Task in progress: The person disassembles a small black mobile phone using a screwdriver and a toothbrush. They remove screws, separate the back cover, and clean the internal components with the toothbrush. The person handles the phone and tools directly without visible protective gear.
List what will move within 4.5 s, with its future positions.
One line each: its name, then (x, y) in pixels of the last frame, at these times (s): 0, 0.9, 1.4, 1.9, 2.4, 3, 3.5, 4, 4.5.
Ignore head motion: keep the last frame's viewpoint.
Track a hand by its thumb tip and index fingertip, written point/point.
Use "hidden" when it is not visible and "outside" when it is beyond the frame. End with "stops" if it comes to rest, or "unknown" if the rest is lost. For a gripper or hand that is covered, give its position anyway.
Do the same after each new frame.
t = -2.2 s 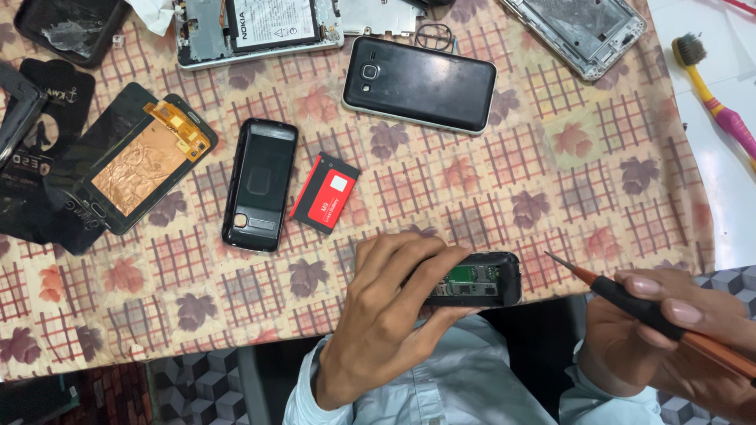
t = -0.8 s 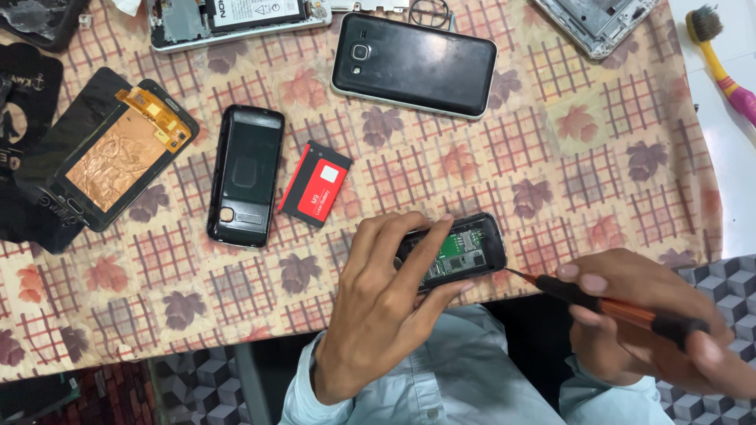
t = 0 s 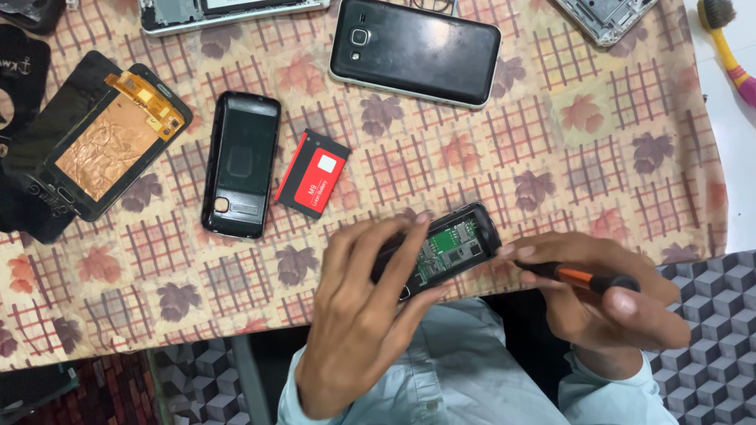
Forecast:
small mobile phone with green circuit board: (435, 251) (431, 255) (414, 264) (405, 264) (404, 270) (408, 275) (408, 280) (409, 278) (409, 272)
orange and black screwdriver: (567, 274) (517, 330) (464, 349) (480, 357) (452, 348) (447, 343) (428, 372) (653, 281) (666, 191)
left hand: (439, 293)/(420, 223) (393, 313)/(374, 248) (384, 317)/(362, 252) (378, 316)/(360, 254) (381, 317)/(354, 254) (378, 318)/(355, 256) (381, 325)/(357, 262) (384, 325)/(359, 259) (385, 320)/(357, 253)
right hand: (533, 270)/(600, 266) (540, 332)/(509, 288) (479, 374)/(419, 317) (452, 365)/(439, 326) (448, 365)/(438, 332) (432, 373)/(420, 322) (457, 422)/(387, 384) (648, 282)/(659, 265) (690, 204)/(660, 203)

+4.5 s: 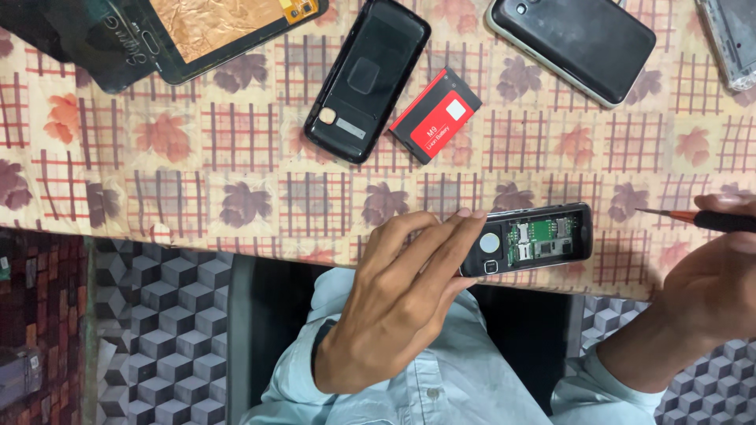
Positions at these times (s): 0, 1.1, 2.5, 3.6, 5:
small mobile phone with green circuit board: (524, 240) (548, 233) (563, 237) (542, 240) (576, 272)
orange and black screwdriver: (726, 221) (725, 219) outside outside outside
left hand: (465, 286)/(474, 206) (488, 277)/(493, 207) (488, 277)/(511, 207) (503, 276)/(515, 217) (532, 305)/(539, 235)
right hand: outside/(725, 231) (704, 201)/(730, 192) (718, 197)/outside (534, 270)/(569, 200) (599, 275)/(655, 188)

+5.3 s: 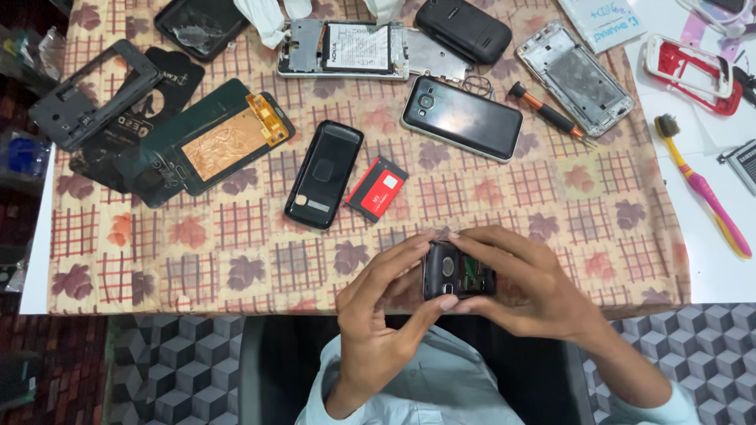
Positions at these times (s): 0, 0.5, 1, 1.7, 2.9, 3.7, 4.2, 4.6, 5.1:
small mobile phone with green circuit board: (463, 269) (473, 266) (467, 264) (458, 272) (456, 287) (450, 282) (456, 281) (470, 262) (476, 239)
left hand: (450, 299)/(428, 244) (433, 289)/(435, 243) (421, 280)/(429, 232) (409, 288)/(419, 247) (413, 275)/(419, 243) (413, 292)/(416, 273) (421, 299)/(422, 280) (432, 301)/(431, 284) (449, 287)/(444, 274)
right hand: (464, 308)/(460, 236) (462, 305)/(471, 230) (457, 299)/(466, 232) (467, 294)/(456, 240) (467, 307)/(451, 261) (475, 289)/(450, 270) (470, 291)/(450, 273) (468, 282)/(452, 275) (472, 277)/(507, 181)

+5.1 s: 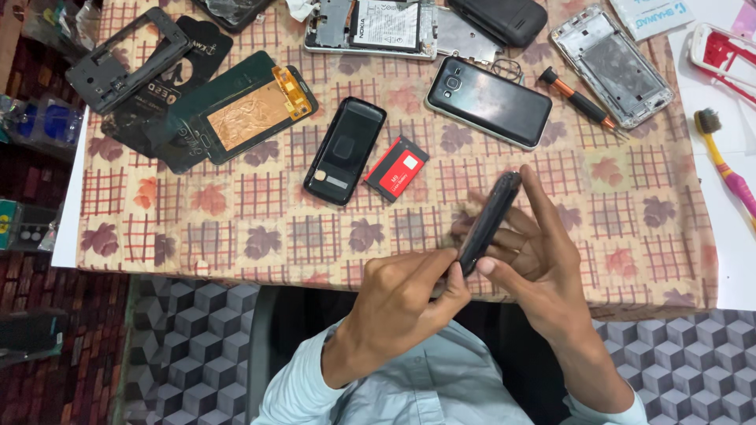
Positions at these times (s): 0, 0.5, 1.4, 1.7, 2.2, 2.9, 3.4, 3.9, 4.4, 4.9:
small mobile phone with green circuit board: (488, 223) (496, 230) (478, 248) (479, 246) (490, 249) (483, 259) (479, 285) (483, 298) (474, 277) (474, 275)
left hand: (457, 270)/(453, 256) (468, 281)/(459, 273) (450, 243)/(448, 244) (448, 239)/(447, 248) (453, 244)/(457, 246) (439, 250)/(448, 237) (430, 274)/(449, 253) (446, 284)/(454, 271) (434, 266)/(439, 250) (433, 276)/(441, 258)
right hand: (481, 262)/(523, 167) (470, 268)/(530, 175) (459, 291)/(504, 197) (467, 293)/(497, 195) (474, 294)/(510, 200) (479, 309)/(498, 212) (481, 320)/(480, 236) (497, 323)/(476, 261) (466, 297)/(484, 257) (492, 279)/(498, 268)

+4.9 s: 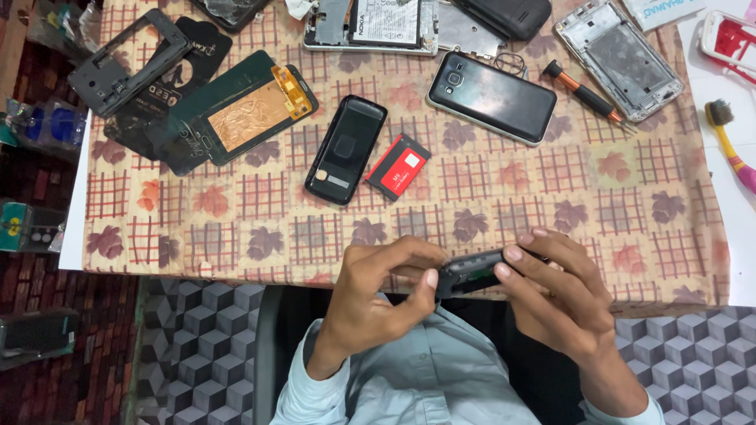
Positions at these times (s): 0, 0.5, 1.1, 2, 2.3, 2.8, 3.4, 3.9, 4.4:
small mobile phone with green circuit board: (476, 272) (495, 273) (486, 268) (489, 226) (484, 232) (487, 238) (470, 248) (467, 239) (473, 233)
black phone housing frame: hidden hidden hidden hidden hidden hidden (493, 260) (485, 241) (494, 233)
left hand: (434, 273)/(442, 255) (445, 296)/(457, 274) (441, 290)/(455, 267) (476, 263)/(468, 230) (479, 253)/(470, 231) (479, 257)/(470, 229) (460, 232)/(463, 209) (458, 208)/(465, 161) (482, 217)/(470, 158)
right hand: (495, 274)/(500, 263) (490, 296)/(486, 309) (491, 297)/(481, 292) (479, 274)/(506, 176) (475, 279)/(496, 186) (479, 279)/(497, 185) (482, 300)/(490, 213) (483, 266)/(488, 173) (506, 260)/(488, 162)

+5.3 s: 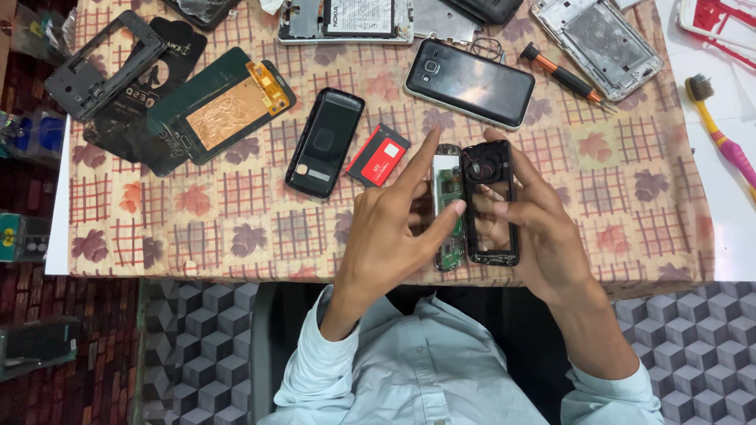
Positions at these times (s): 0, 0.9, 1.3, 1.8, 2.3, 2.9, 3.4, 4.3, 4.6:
small mobile phone with green circuit board: (448, 209) (443, 207) (455, 216) (452, 210) (448, 205) (449, 196) stops
black phone housing frame: (490, 203) (555, 199) (558, 194) (548, 189) (541, 184) (549, 186) (547, 178) (556, 191) (556, 191)
left hand: (457, 205)/(435, 121) (446, 198)/(435, 124) (455, 199)/(451, 147) (452, 193)/(442, 153) (451, 187)/(436, 143) (463, 190)/(444, 144) (511, 213)/(516, 166) (434, 234)/(423, 235) (396, 239)/(394, 231)
right hand: (500, 212)/(487, 133) (546, 190)/(565, 121) (548, 188)/(548, 139) (529, 201)/(539, 159) (530, 209)/(524, 173) (551, 218)/(563, 180) (594, 227)/(577, 205) (611, 237)/(621, 215) (604, 240)/(610, 230)

